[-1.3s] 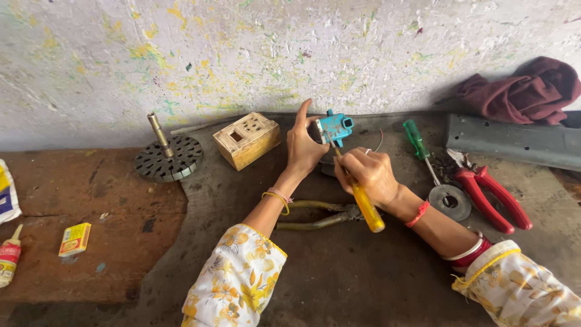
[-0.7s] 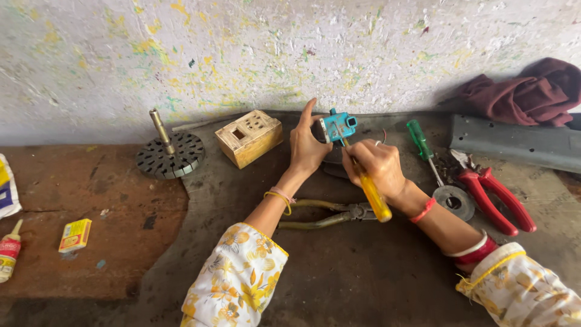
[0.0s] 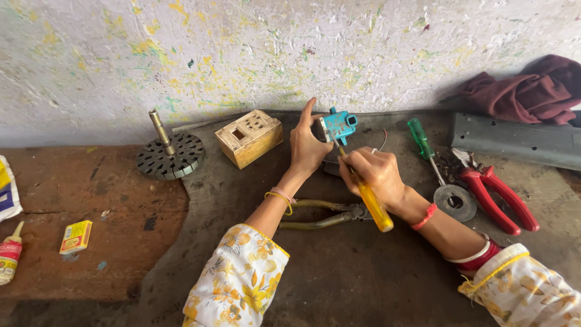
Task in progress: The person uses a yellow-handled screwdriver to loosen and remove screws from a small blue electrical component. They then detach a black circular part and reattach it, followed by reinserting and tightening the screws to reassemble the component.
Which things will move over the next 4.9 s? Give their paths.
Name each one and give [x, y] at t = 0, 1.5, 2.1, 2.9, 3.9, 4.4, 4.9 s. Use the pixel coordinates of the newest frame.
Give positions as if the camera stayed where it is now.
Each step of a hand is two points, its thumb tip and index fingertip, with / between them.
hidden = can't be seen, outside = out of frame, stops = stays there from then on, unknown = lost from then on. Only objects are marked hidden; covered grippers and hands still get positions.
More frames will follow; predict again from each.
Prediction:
left hand: [334, 140]/[315, 96] [331, 140]/[327, 113] stops
right hand: [343, 160]/[351, 166] [349, 151]/[358, 156] [344, 157]/[351, 161] [343, 157]/[350, 161] [342, 163]/[350, 167] stops

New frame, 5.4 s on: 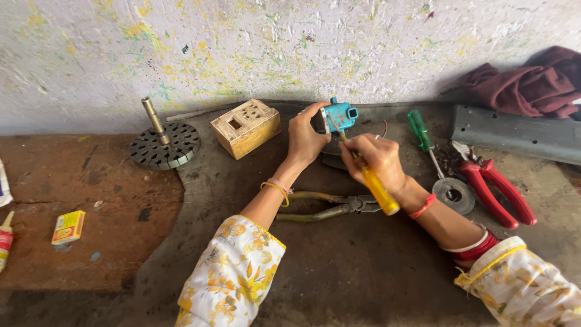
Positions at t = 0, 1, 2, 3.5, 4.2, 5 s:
small blue pump motor with wire: [333, 118] [332, 119] [333, 119] [318, 114] [326, 114] [339, 120]
yellow-handled screwdriver: [365, 170] [363, 176] [368, 176] [373, 161] [385, 148] [400, 151]
left hand: [329, 132]/[328, 103] [328, 132]/[327, 105] [329, 131]/[328, 106] [319, 127]/[309, 93] [323, 125]/[318, 93] [341, 133]/[335, 106]
right hand: [344, 146]/[351, 146] [344, 154]/[352, 157] [346, 155]/[354, 158] [353, 136]/[355, 129] [364, 128]/[364, 120] [369, 129]/[364, 124]

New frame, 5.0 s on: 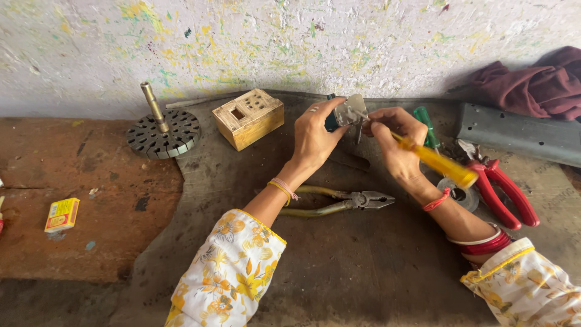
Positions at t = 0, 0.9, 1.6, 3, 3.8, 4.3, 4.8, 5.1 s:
yellow-handled screwdriver: [409, 146] [402, 155] [406, 152] [395, 167] [395, 165] stops
left hand: [347, 127]/[343, 97] [352, 128]/[342, 106] stops
right hand: [377, 123]/[373, 117] [358, 127]/[361, 123] [365, 121]/[369, 121] [357, 136]/[362, 130] [359, 132]/[363, 127] [360, 127]/[365, 123] [358, 135]/[362, 128] [359, 134]/[362, 128]

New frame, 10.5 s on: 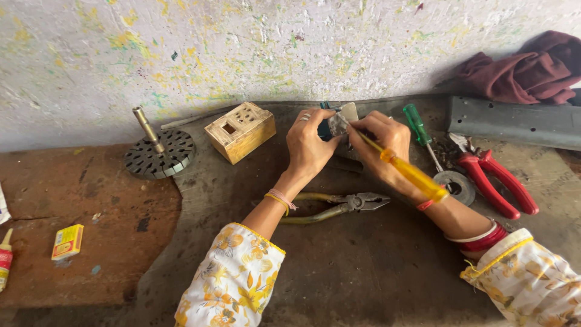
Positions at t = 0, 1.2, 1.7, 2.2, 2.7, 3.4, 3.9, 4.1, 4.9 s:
small blue pump motor with wire: [337, 123] [338, 120] [338, 121] [339, 122] [330, 111] [319, 125] [319, 124] [319, 124] [316, 114]
yellow-handled screwdriver: [389, 156] [397, 156] [384, 166] [388, 158] [417, 146] [408, 147] [395, 159] [391, 153] [402, 146]
left hand: [342, 135]/[332, 116] [343, 130]/[328, 118] [344, 130]/[329, 117] [343, 134]/[331, 118] [334, 121]/[322, 102] [312, 105]/[307, 105] [314, 107]/[308, 106] [311, 111]/[299, 110] [325, 119]/[297, 85]
right hand: [350, 129]/[352, 124] [353, 128]/[357, 125] [348, 140]/[350, 133] [353, 129]/[356, 125] [374, 111]/[373, 111] [360, 121]/[362, 122] [349, 133]/[351, 127] [350, 135]/[351, 132] [358, 124]/[360, 123]

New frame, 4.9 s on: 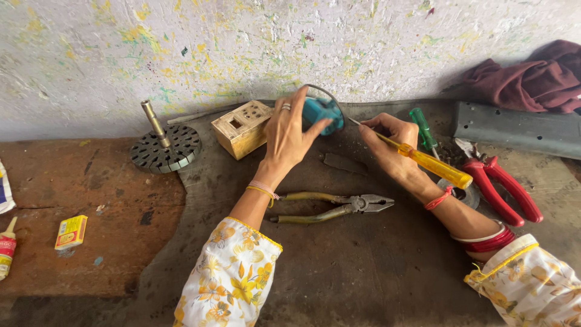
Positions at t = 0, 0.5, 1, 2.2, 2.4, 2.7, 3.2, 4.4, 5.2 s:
small blue pump motor with wire: [320, 115] [319, 118] [326, 113] [332, 121] [329, 119] [328, 117] [332, 123] stops
yellow-handled screwdriver: [406, 150] [395, 149] [439, 116] [408, 155] [405, 156] [392, 152] [418, 130] [410, 122] [419, 119]
left hand: [329, 121]/[303, 87] [310, 130]/[312, 101] [325, 126]/[310, 100] [337, 135]/[328, 105] [337, 136]/[319, 89] [333, 132]/[289, 78] [341, 140]/[324, 90] [341, 141]/[335, 117] [338, 139]/[331, 111]
right hand: [362, 126]/[364, 126] [359, 127]/[362, 121] [384, 105]/[378, 107] [376, 124]/[374, 118] [376, 119]/[384, 116] [368, 119]/[368, 108] [372, 118]/[374, 114] [361, 124]/[368, 123] [373, 117]/[376, 116]

